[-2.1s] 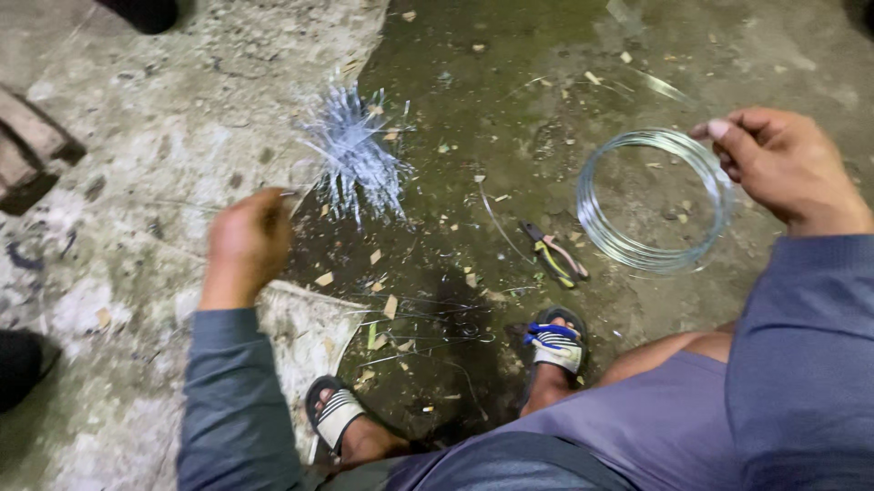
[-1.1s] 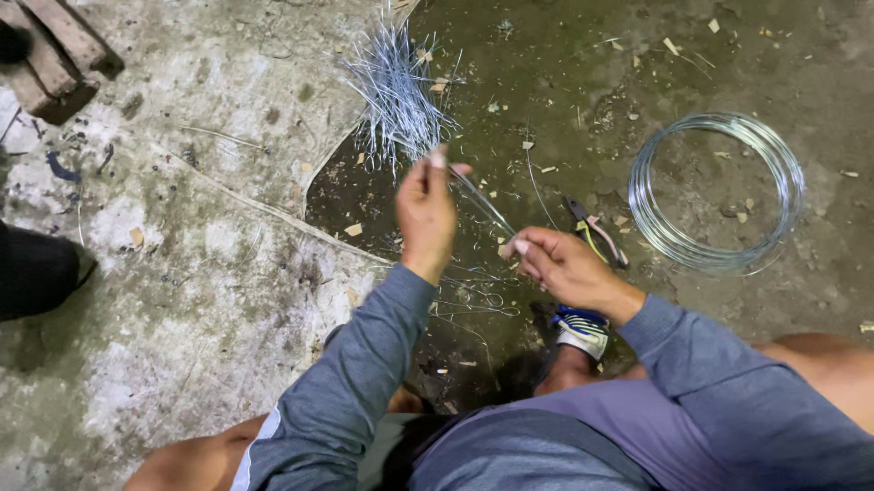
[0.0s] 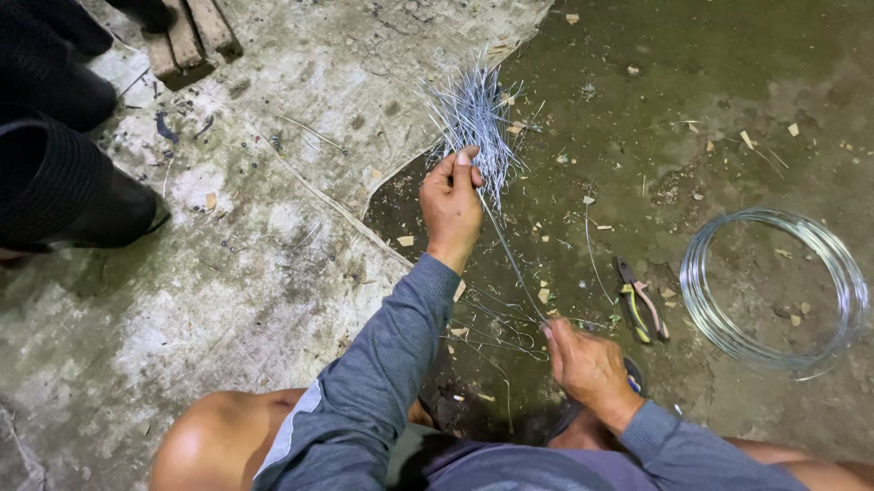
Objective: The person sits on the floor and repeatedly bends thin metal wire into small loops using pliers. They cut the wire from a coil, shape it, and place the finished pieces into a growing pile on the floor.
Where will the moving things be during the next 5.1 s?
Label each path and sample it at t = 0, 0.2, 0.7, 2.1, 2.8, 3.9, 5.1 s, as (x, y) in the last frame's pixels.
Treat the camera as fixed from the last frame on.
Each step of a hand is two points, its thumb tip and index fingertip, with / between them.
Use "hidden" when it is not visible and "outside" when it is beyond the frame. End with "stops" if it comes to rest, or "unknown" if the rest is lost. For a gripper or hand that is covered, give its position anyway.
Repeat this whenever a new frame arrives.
blue and white handled pliers: (625, 380) (625, 380) (590, 388) (644, 313) (647, 308) (643, 300) (633, 309)
long thin wire strands: (509, 254) (510, 255) (578, 204) (619, 281) (619, 251) (615, 225) (602, 288)
left hand: (464, 157)/(478, 151) (488, 167)/(503, 165) (556, 245)/(569, 246) (588, 314)/(603, 316) (574, 286)/(592, 293) (569, 266)/(584, 276) (581, 307)/(597, 313)
right hand: (549, 335)/(553, 331) (538, 357)/(539, 338) (600, 397)/(605, 379) (640, 344)/(641, 344) (638, 344)/(639, 327) (634, 322)/(631, 319) (628, 333)/(612, 329)

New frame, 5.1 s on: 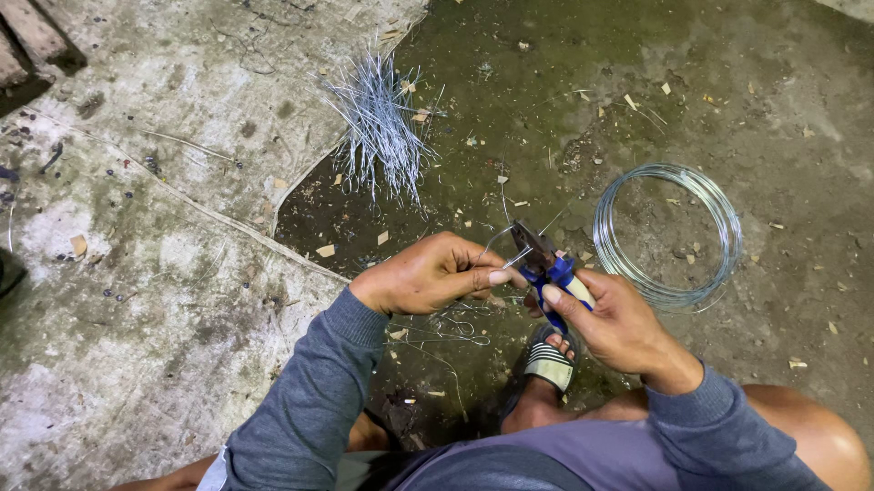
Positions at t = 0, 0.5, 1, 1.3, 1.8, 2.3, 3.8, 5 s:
blue and white handled pliers: (549, 271) (549, 270) (549, 271) (549, 275) (495, 283) (506, 344) (535, 378) (535, 378)
long thin wire strands: (519, 256) (519, 256) (518, 258) (517, 259) (460, 273) (395, 201) (363, 187) (376, 207)
left hand: (502, 278)/(519, 281) (502, 278)/(520, 283) (502, 281)/(520, 285) (498, 280)/(515, 286) (457, 286)/(464, 293) (402, 217)/(406, 227) (367, 188)/(361, 192) (379, 219)/(392, 218)
right hand: (548, 294)/(534, 294) (547, 297)/(535, 293) (548, 300)/(546, 299) (545, 299)/(547, 309) (505, 298)/(512, 298) (522, 359)/(530, 357) (442, 224)/(443, 219) (448, 261)/(454, 260)

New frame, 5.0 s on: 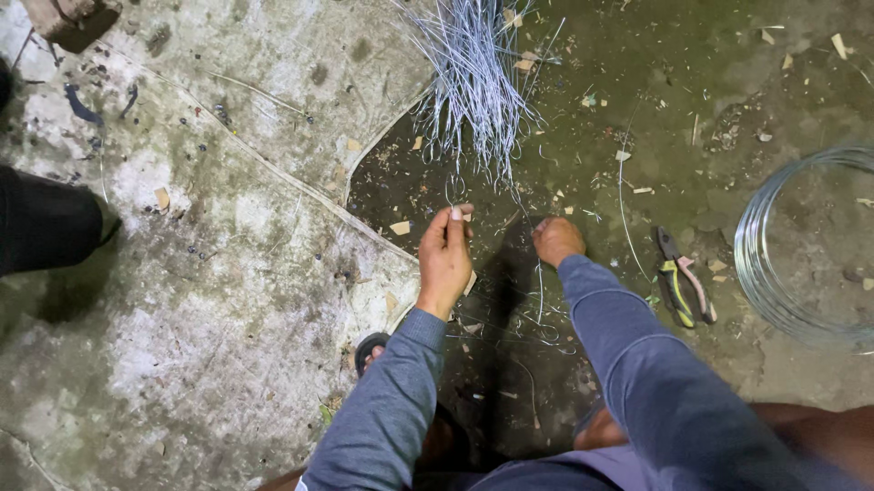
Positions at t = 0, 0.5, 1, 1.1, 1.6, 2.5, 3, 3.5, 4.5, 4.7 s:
long thin wire strands: (455, 194) (541, 186) (579, 226) (596, 231) (652, 307) (750, 248) (758, 294) (745, 295) (732, 304) (737, 308)
left hand: (458, 212)/(473, 207) (459, 200)/(468, 184) (513, 200)/(518, 175) (539, 214)/(544, 190) (643, 282)/(672, 271) (675, 345)/(698, 311) (696, 367)/(748, 361) (686, 359)/(717, 369) (668, 390)/(685, 375) (671, 399)/(693, 389)
right hand: (532, 234)/(539, 232) (556, 224)/(551, 212) (607, 274)/(602, 268) (620, 281)/(616, 276) (645, 321)/(633, 314) (730, 261)/(715, 256) (869, 199)/(847, 207) (837, 192)/(823, 197) (853, 192)/(843, 207) (848, 195)/(838, 209)

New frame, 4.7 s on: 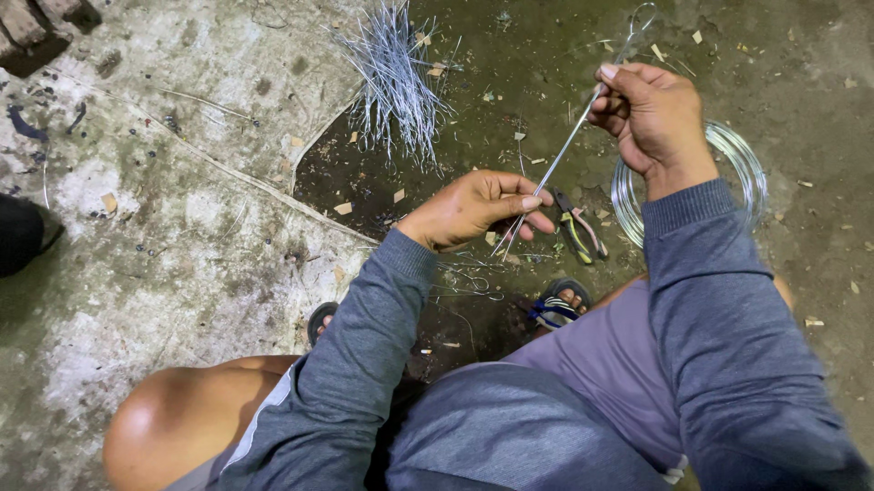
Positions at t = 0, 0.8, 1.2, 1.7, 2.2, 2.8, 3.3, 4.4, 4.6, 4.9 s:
long thin wire strands: (567, 143) (564, 145) (566, 142) (576, 126) (554, 122) (531, 137) (550, 149) (555, 155) stops
left hand: (534, 201)/(552, 204) (532, 208)/(538, 214) (530, 213)/(534, 220) (515, 221)/(512, 223) (532, 145)/(520, 110) (523, 146)/(523, 134) (535, 167)/(536, 149) (542, 169)/(541, 154) (543, 169)/(543, 154) (544, 170)/(548, 165)
right hand: (610, 66)/(609, 78) (607, 66)/(608, 78) (613, 65)/(611, 78) (611, 77)/(606, 83) (542, 153)/(533, 142) (510, 187)/(504, 185) (561, 152)/(556, 147) (593, 155)/(572, 149) (583, 152)/(572, 149) (574, 162)/(572, 159)

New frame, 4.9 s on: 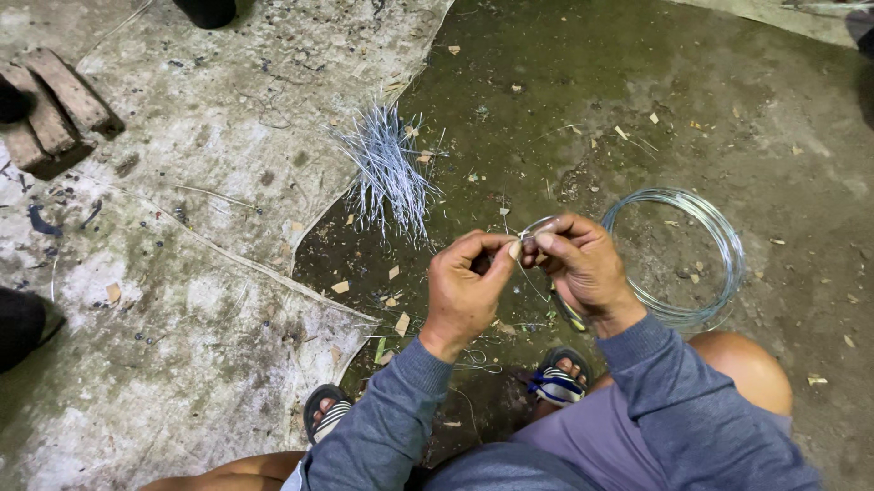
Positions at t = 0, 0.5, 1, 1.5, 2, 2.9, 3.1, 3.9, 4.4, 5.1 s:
long thin wire strands: (523, 236) (508, 244) (522, 268) (532, 273) (523, 263) (530, 288) (533, 297) (513, 263) (522, 283) (529, 281)
left hand: (515, 249)/(518, 244) (500, 252)/(497, 243) (515, 276)/(511, 271) (522, 282)/(523, 272) (513, 271)/(515, 260) (521, 297)/(522, 289) (525, 301)/(526, 292) (500, 271)/(501, 264) (512, 288)/(511, 280) (516, 288)/(516, 279)
right hand: (544, 239)/(542, 236) (520, 277)/(513, 258) (521, 254)/(520, 255) (536, 261)/(533, 270) (529, 271)/(522, 276) (535, 281)/(530, 282) (538, 285)/(528, 289) (539, 287)/(548, 266) (533, 294)/(535, 280) (544, 288)/(539, 271)

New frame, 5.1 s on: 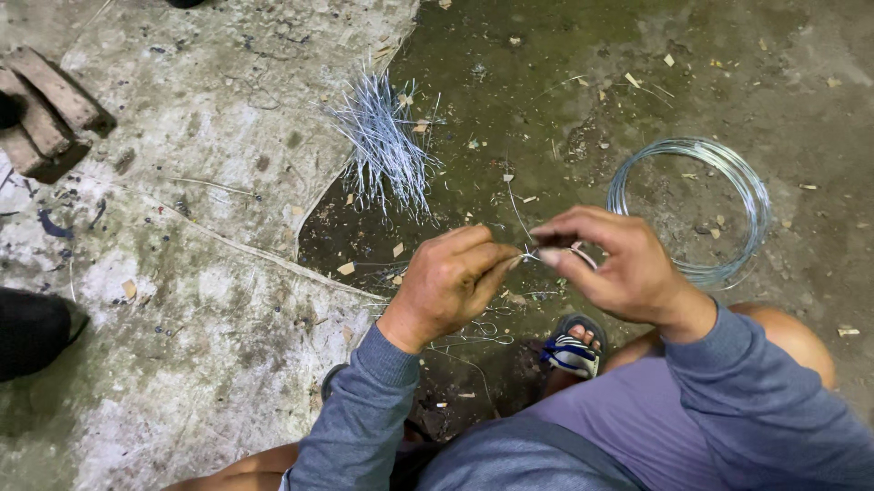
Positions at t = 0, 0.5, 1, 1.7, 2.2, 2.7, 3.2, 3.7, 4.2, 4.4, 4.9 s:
blue and white handled pliers: (564, 349) (564, 349) (564, 349) (564, 349) (564, 349) (564, 349) (564, 349) (542, 336) (528, 328) (524, 326) (524, 251)
long thin wire strands: (527, 255) (526, 262) (533, 266) (528, 261) (528, 262) (514, 252) (489, 220) (524, 191) (561, 140) (543, 131) (521, 144)
left hand: (512, 264)/(512, 255) (514, 273)/(515, 261) (518, 284)/(526, 269) (517, 268)/(520, 260) (520, 272)/(521, 263) (495, 256)/(504, 241) (521, 240)/(522, 233) (514, 240)/(511, 230) (506, 242)/(503, 229) (483, 232)/(479, 222) (462, 233)/(463, 223)
right hand: (544, 261)/(539, 242) (536, 275)/(538, 258) (546, 275)/(538, 276) (539, 272)/(541, 256) (540, 273)/(540, 259) (560, 243)/(559, 249) (548, 246)/(536, 250) (542, 351)/(551, 335) (555, 365)/(553, 351) (530, 343)/(536, 334) (525, 275)/(529, 268)

